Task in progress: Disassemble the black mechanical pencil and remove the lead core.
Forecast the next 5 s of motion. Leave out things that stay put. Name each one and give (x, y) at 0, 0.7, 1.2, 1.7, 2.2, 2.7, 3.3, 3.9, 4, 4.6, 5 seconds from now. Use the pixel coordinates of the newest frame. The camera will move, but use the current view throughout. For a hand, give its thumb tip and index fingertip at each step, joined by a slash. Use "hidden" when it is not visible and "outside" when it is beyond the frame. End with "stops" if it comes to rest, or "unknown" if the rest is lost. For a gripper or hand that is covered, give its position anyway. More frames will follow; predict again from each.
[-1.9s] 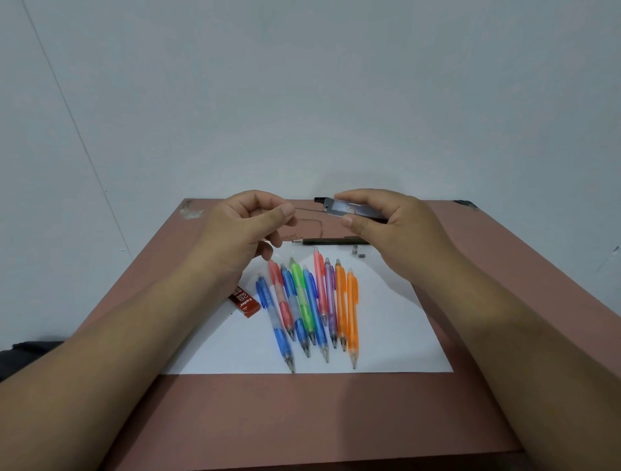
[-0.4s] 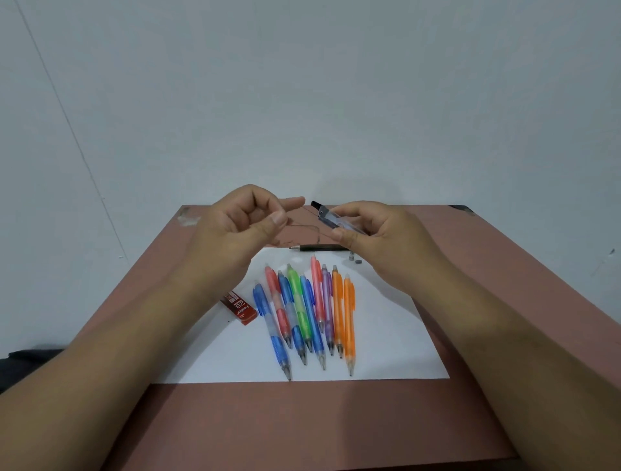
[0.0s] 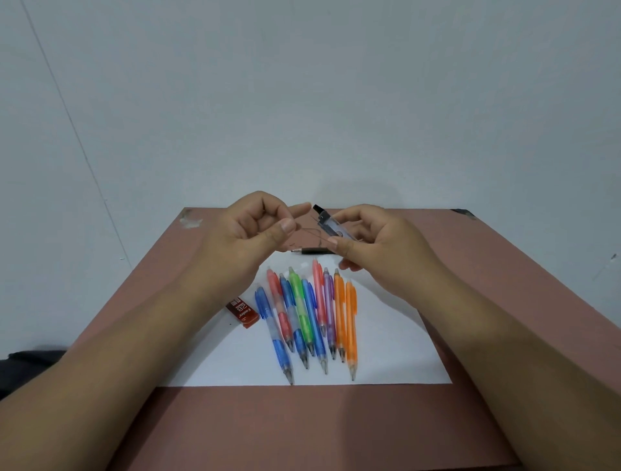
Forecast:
clear lead refill case with black lid: (336, 229) (346, 237) (350, 235) (368, 248) (391, 288) (394, 299) stops
black mechanical pencil: (320, 251) (320, 251) (320, 251) (320, 251) (320, 251) (320, 251) (320, 251) (351, 249) (350, 249) (320, 220) (311, 220)
thin pencil lead: (306, 230) (309, 231) (309, 231) (309, 230) (310, 232) (317, 238) (324, 239) (368, 212) (372, 207) (361, 204) (336, 212)
left hand: (292, 220)/(292, 225) (289, 218)/(290, 224) (286, 216)/(288, 222) (282, 215)/(283, 222) (283, 216)/(283, 222) (301, 224)/(298, 227) (311, 227)/(310, 211) (331, 244)/(334, 234) (333, 243)/(335, 235) (311, 227)/(313, 217) (308, 231)/(311, 218)
right hand: (326, 236)/(328, 220) (329, 234)/(338, 216) (336, 234)/(348, 193) (347, 242)/(355, 214) (380, 282)/(375, 262) (348, 245)/(342, 230) (331, 242)/(332, 244) (373, 214)/(370, 218) (377, 210)/(374, 214) (372, 201)/(368, 197) (353, 211)/(348, 203)

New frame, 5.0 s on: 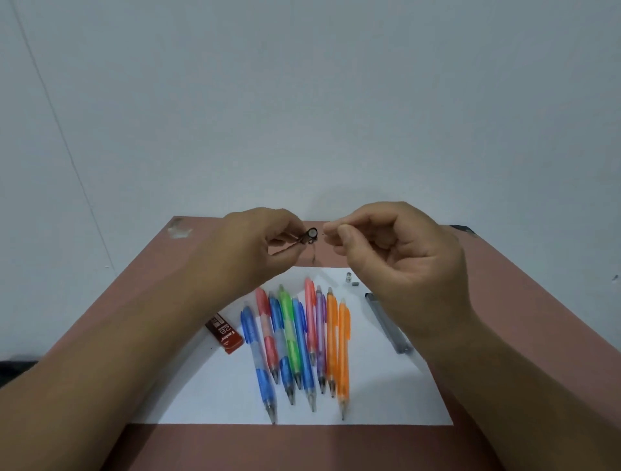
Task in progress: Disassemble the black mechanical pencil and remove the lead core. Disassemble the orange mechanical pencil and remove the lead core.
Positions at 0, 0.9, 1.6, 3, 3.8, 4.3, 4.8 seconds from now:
black mechanical pencil: (302, 238) (297, 244) (306, 248) (296, 252) (299, 250) (301, 247) (294, 250)
small grey pencil eraser: (355, 284) (355, 284) (355, 284) (338, 246) (343, 247) (345, 242) (336, 247)
left hand: (300, 247)/(304, 233) (297, 250)/(300, 242) (302, 255)/(307, 249) (293, 253)/(301, 240) (288, 250)/(297, 235) (285, 249)/(297, 236) (281, 247)/(292, 235)
right hand: (348, 230)/(342, 221) (337, 236)/(332, 228) (337, 234)/(334, 218) (347, 242)/(341, 246) (350, 243)/(344, 249) (357, 231)/(349, 234) (349, 262)/(344, 265)

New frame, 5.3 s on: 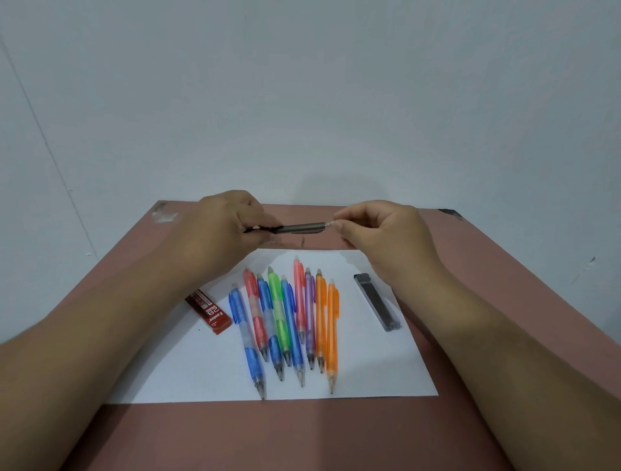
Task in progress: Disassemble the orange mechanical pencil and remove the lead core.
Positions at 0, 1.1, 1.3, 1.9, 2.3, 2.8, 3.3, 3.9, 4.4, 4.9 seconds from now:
black mechanical pencil: (284, 229) (382, 215) (382, 209) (378, 188) (376, 188) (376, 191) (379, 189) stops
left hand: (271, 230)/(284, 216) (301, 192)/(334, 239) (291, 178)/(339, 239) (267, 172)/(331, 219) (270, 173)/(333, 219) (265, 173)/(331, 221) (262, 171)/(329, 220) (262, 173)/(328, 220) (266, 175)/(328, 222) (269, 180)/(329, 231)
right hand: (336, 218)/(334, 214) (413, 169)/(397, 183) (419, 166)/(404, 185) (420, 153)/(406, 171) (415, 158)/(409, 174) (416, 162)/(410, 178) (421, 160)/(412, 178) (420, 159)/(413, 177) (423, 157)/(412, 177) (422, 153)/(414, 174)

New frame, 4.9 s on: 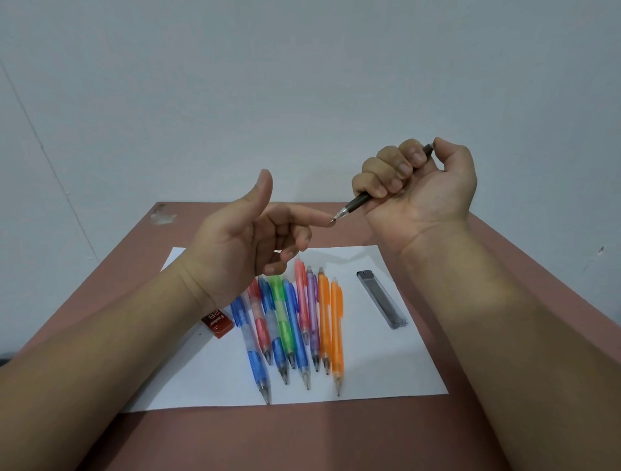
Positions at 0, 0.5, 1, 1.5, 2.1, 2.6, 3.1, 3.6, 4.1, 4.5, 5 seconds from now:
black mechanical pencil: (383, 184) (375, 205) (372, 211) (372, 208) (368, 206) (351, 194) (405, 215) (553, 296) (555, 294) (553, 300) (550, 309)
left hand: (266, 178)/(330, 228) (306, 196)/(339, 243) (300, 202)/(338, 251) (331, 261)/(341, 246) (328, 245)/(334, 243) (319, 236)/(324, 239) (397, 270)/(393, 230) (558, 368)/(499, 313) (536, 352)/(487, 296) (377, 315)/(357, 263) (310, 332)/(302, 277)
right hand: (424, 145)/(417, 167) (403, 163)/(401, 185) (401, 169)/(398, 190) (402, 167)/(401, 188) (400, 165)/(398, 186) (384, 145)/(354, 160) (400, 199)/(396, 184) (542, 284)/(521, 284) (556, 299)/(552, 316) (449, 287)/(437, 290) (344, 313)/(326, 300)

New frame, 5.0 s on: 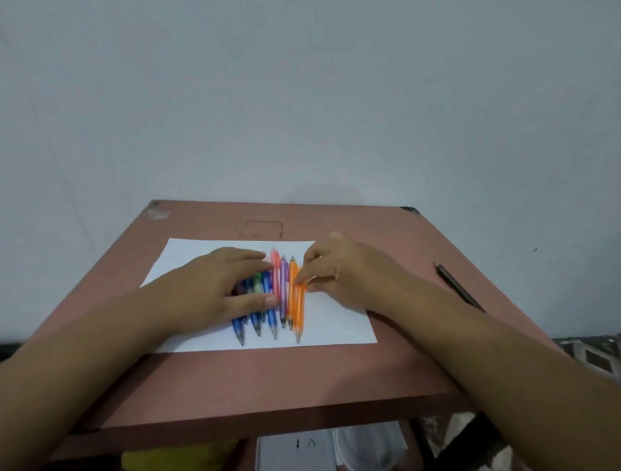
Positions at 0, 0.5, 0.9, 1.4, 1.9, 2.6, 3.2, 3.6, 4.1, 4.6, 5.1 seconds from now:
orange mechanical pencil: (300, 302) (297, 267) (268, 213) (241, 221) (248, 224) (256, 223) (254, 223) (261, 222) (290, 220) (299, 234) (276, 228)
small clear pencil cap: hidden hidden (302, 213) (313, 238) stops
small white pencil eraser: hidden hidden hidden (280, 224) (287, 229) (295, 228) (316, 251) stops
left hand: (278, 296)/(276, 262) (288, 252)/(293, 244) (262, 218)/(266, 214) (240, 221)/(245, 220) (248, 223)/(251, 217) (254, 223)/(258, 218) (256, 223)/(259, 221) (258, 222)/(264, 216) (258, 222)/(260, 202) (257, 224)/(258, 213) (258, 225)/(258, 214)
right hand: (307, 289)/(294, 280) (325, 256)/(316, 264) (304, 212)/(298, 206) (320, 235)/(306, 222) (315, 241)/(296, 220) (301, 232)/(298, 228) (319, 250)/(319, 250) (307, 228)/(306, 215) (327, 219)/(324, 221) (332, 233)/(328, 234) (316, 268)/(323, 248)

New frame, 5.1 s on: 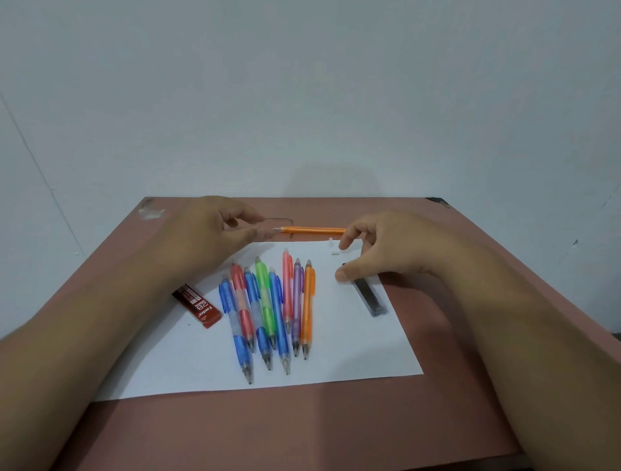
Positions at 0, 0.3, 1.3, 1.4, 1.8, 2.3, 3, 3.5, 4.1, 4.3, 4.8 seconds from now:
clear lead refill case with black lid: (365, 289) (366, 280) (312, 241) (311, 236) (307, 234) (325, 213) (350, 192) (338, 196) (333, 205) (333, 215) (333, 210)
left hand: (265, 224)/(265, 211) (267, 223)/(267, 212) (288, 207)/(294, 204) (286, 205)/(292, 203) (271, 195)/(287, 197) (284, 215)/(294, 206) (282, 198)/(292, 206) (259, 176)/(305, 221) (266, 178)/(311, 229) (263, 177)/(308, 229) (264, 177)/(305, 232)
right hand: (337, 275)/(344, 250) (343, 275)/(338, 244) (305, 244)/(311, 215) (305, 237)/(303, 214) (304, 239)/(296, 222) (330, 216)/(308, 198) (336, 197)/(342, 178) (332, 204)/(316, 184) (338, 208)/(315, 158) (333, 216)/(310, 195) (334, 216)/(311, 175)

